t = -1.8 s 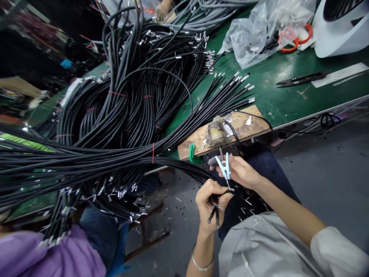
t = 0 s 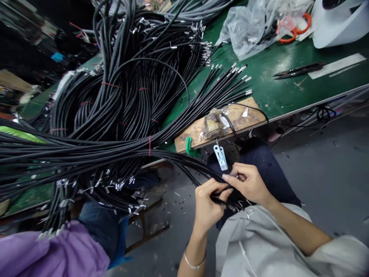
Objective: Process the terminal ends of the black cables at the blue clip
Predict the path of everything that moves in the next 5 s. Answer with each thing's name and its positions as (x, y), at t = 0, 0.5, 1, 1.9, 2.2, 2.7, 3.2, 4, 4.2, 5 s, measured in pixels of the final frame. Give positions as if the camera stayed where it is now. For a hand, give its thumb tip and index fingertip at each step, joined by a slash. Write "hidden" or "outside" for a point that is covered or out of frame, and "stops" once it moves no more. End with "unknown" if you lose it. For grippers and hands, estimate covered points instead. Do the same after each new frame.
left hand: (229, 188)/(229, 194) (229, 183)/(230, 187) (230, 182)/(231, 189) (228, 178)/(231, 191) (225, 178)/(228, 182) (227, 179)/(229, 182) (228, 179)/(228, 181) (224, 180)/(227, 189) (225, 189)/(227, 193) (225, 176)/(223, 180)
right hand: (224, 177)/(233, 184) (231, 175)/(231, 177) (234, 170)/(237, 172) (229, 180)/(226, 175) (229, 171)/(229, 178) (230, 166)/(231, 161) (232, 168)/(231, 157) (226, 177)/(229, 188) (230, 182)/(234, 195) (220, 145)/(215, 159)

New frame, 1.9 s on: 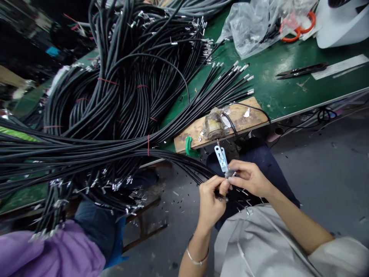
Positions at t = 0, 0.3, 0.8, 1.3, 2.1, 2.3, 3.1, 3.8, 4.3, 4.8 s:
left hand: (229, 179)/(231, 192) (226, 179)/(228, 184) (228, 180)/(229, 183) (229, 180)/(229, 183) (225, 181)/(228, 191) (226, 191)/(228, 195) (227, 177)/(224, 181) (234, 182)/(234, 182) (232, 187)/(235, 186) (233, 186)/(236, 187)
right hand: (230, 182)/(227, 176) (230, 172)/(230, 179) (231, 167)/(232, 162) (233, 169)/(232, 158) (227, 179)/(230, 189) (232, 184)/(235, 198) (222, 145)/(217, 159) (233, 196)/(231, 188) (234, 179)/(235, 182) (235, 176)/(236, 177)

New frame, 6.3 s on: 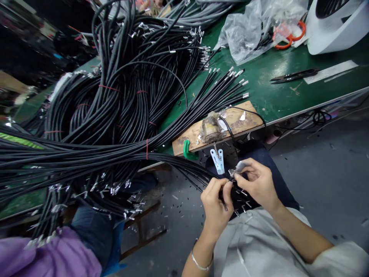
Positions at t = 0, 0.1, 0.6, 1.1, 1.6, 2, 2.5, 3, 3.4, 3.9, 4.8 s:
left hand: (227, 183)/(231, 189) (226, 182)/(230, 193) (218, 179)/(222, 193) (222, 194)/(225, 201) (215, 190)/(218, 191) (212, 183)/(214, 185) (219, 182)/(220, 184) (220, 189)/(221, 191) (225, 194)/(231, 193) (215, 209)/(216, 203) (230, 190)/(230, 188)
right hand: (233, 176)/(236, 172) (232, 175)/(236, 169) (227, 178)/(232, 172) (227, 189)/(229, 200) (213, 154)/(223, 165) (219, 146)/(217, 162) (207, 153)/(221, 160) (235, 147)/(237, 165) (231, 188)/(232, 189) (252, 167)/(253, 169) (231, 180)/(232, 187)

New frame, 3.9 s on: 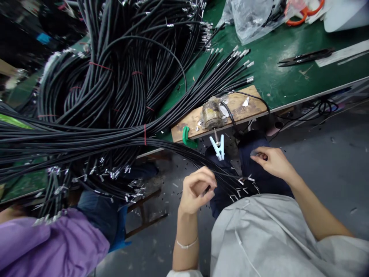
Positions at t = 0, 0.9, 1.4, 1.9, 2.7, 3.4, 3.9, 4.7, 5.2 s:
left hand: (215, 193)/(215, 188) (230, 176)/(230, 175) (231, 172)/(231, 174) (228, 172)/(235, 173) (228, 168)/(231, 178) (231, 176)/(233, 183) (226, 170)/(224, 178) (222, 178)/(219, 181) (222, 164)/(221, 168)
right hand: (252, 156)/(253, 158) (231, 166)/(232, 173) (233, 163)/(232, 168) (234, 160)/(238, 175) (234, 159)/(228, 161) (235, 157)/(236, 164) (230, 163)/(231, 169) (224, 135)/(221, 148) (222, 133)/(209, 149)

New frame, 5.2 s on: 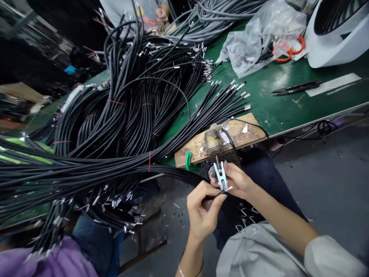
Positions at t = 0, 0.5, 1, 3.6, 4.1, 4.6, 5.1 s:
bundle of black cables with red tie: (150, 164) (151, 165) (149, 166) (134, 159) (143, 157) (149, 167) (147, 169)
left hand: (224, 194)/(223, 198) (223, 208)/(223, 209) (197, 185)/(202, 186) (198, 257)/(210, 250) (237, 218)/(236, 211) (243, 220)/(241, 213) (234, 234)/(233, 224)
right hand: (224, 163)/(211, 177) (234, 176)/(227, 183) (231, 215)/(226, 209) (212, 259)/(213, 263) (237, 202)/(237, 201) (275, 182)/(270, 181) (147, 187)/(148, 163)

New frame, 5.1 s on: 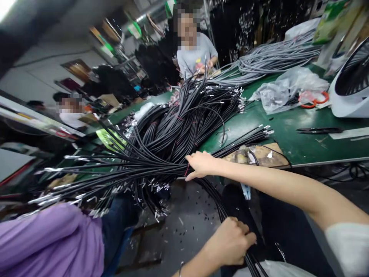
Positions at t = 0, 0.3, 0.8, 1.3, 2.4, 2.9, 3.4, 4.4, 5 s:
bundle of black cables with red tie: (187, 168) (184, 154) (195, 144) (197, 152) (198, 150) stops
left hand: (248, 254)/(248, 243) (211, 255)/(214, 243) (229, 240)/(232, 236) (231, 240)/(237, 242) (244, 215)/(247, 215) (247, 209)/(246, 211) (248, 213)/(251, 212) (252, 221)/(254, 222) (244, 210)/(249, 217)
right hand: (187, 182)/(190, 164) (174, 163)/(179, 152) (200, 143)/(203, 138) (207, 151)/(212, 147) (248, 207)/(249, 209) (249, 200)/(248, 207) (253, 205)/(252, 199) (255, 215)/(253, 205) (248, 203)/(251, 209)

